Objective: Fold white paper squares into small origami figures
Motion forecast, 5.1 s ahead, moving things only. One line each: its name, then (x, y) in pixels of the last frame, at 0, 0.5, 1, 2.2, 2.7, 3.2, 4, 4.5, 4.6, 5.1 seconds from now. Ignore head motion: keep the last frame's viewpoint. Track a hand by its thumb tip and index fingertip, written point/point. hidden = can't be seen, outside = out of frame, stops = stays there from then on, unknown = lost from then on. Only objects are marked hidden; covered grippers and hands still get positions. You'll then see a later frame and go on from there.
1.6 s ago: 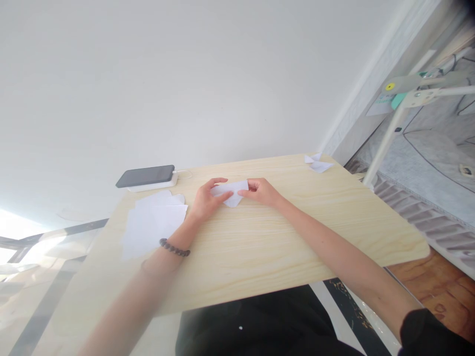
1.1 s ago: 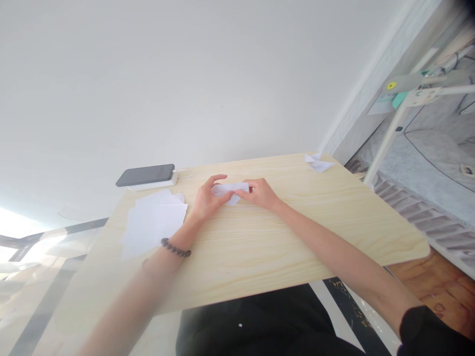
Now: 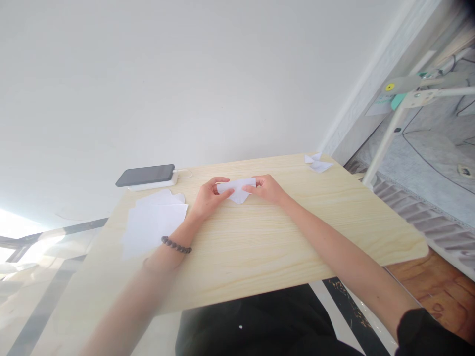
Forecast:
left hand: (233, 191)/(230, 181) (233, 191)/(230, 184) (232, 191)/(228, 185) (230, 190)/(226, 182) (229, 190)/(226, 182) (228, 191)/(225, 183) (224, 186)/(222, 184) (226, 186)/(224, 179) (227, 190)/(224, 179) (235, 192)/(230, 183)

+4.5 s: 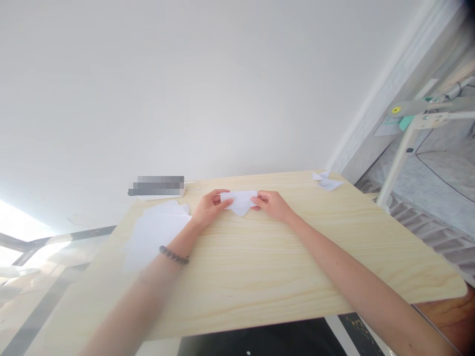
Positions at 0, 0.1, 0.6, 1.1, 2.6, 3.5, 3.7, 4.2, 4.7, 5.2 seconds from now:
left hand: (232, 200)/(231, 193) (234, 204)/(230, 193) (241, 207)/(237, 197) (240, 207)/(237, 197) (238, 205)/(241, 204) (231, 203)/(235, 199) (233, 210)/(238, 205) (231, 204)/(237, 200) (237, 207)/(238, 207) (230, 202)/(230, 205)
right hand: (253, 200)/(253, 204) (252, 202)/(252, 206) (246, 208)/(248, 210) (247, 207)/(247, 212) (261, 203)/(253, 206) (256, 199)/(253, 199) (255, 206)/(252, 207) (255, 201)/(251, 203) stops

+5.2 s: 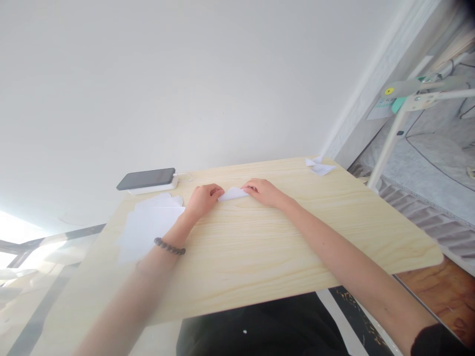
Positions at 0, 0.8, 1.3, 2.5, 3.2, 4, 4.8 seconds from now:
left hand: (223, 192)/(223, 195) (227, 196)/(234, 196) (220, 197)/(234, 190) (218, 201)/(243, 199) (219, 201)/(242, 198) (219, 200)/(240, 199) (230, 199)/(234, 197)
right hand: (246, 190)/(241, 192) (247, 192)/(243, 194) (246, 191)/(243, 192) (248, 190)/(245, 188) (255, 190)/(244, 185) (257, 192)/(243, 187) (245, 196)/(242, 193)

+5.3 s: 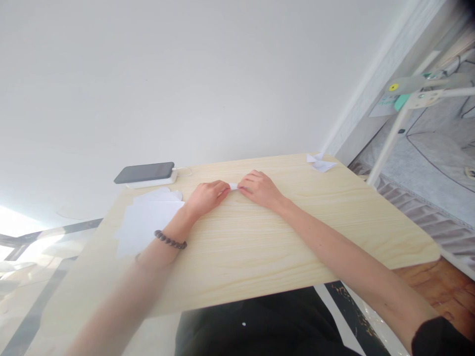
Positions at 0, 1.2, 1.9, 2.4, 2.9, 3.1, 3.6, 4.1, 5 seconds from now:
left hand: (228, 192)/(230, 190) (227, 190)/(229, 191) (226, 188)/(226, 190) (228, 190)/(231, 189) (230, 190)/(226, 191) (232, 192)/(223, 191) (233, 191)/(217, 195) (228, 190)/(230, 190) (225, 188)/(229, 189)
right hand: (241, 189)/(239, 190) (242, 186)/(239, 187) (250, 180)/(247, 181) (243, 187)/(240, 188) (244, 185)/(244, 187) (245, 184)/(244, 186) (245, 183)/(245, 185) (244, 187)/(241, 190) (245, 185)/(244, 184)

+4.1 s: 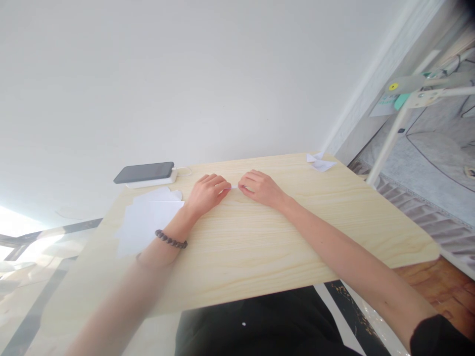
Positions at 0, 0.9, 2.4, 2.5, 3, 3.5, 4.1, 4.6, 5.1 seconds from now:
left hand: (228, 189)/(230, 189) (225, 188)/(229, 188) (227, 191)/(224, 190) (227, 189)/(224, 189) (224, 186)/(223, 185) (227, 186)/(228, 183) (227, 187)/(229, 185) (229, 191)/(234, 188) (227, 187)/(229, 179)
right hand: (244, 187)/(241, 190) (245, 185)/(244, 184) (246, 188)/(244, 185) (247, 186)/(245, 183) (248, 183)/(246, 180) (244, 187)/(243, 187) (247, 181)/(246, 187) (247, 181)/(246, 187) (246, 184)/(244, 180)

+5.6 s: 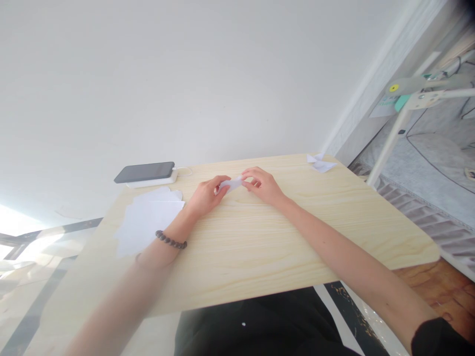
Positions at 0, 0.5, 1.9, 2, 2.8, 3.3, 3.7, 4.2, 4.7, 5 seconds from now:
partly folded white origami paper: (233, 183) (233, 184) (234, 181) (234, 181) (229, 185) (223, 202) (222, 204) (223, 207) stops
left hand: (228, 188)/(229, 180) (229, 189)/(232, 182) (222, 186)/(230, 176) (223, 185)/(230, 175) (229, 186)/(228, 180) (232, 189)/(232, 191) (231, 188)/(232, 193) (234, 192)/(233, 196) stops
right hand: (246, 184)/(242, 181) (243, 187)/(239, 183) (245, 183)/(243, 184) (245, 183)/(242, 182) (243, 185)/(240, 186) (240, 188)/(236, 190) (240, 190)/(234, 191) (241, 192)/(239, 195) (242, 196)/(240, 202) (240, 197)/(242, 203)

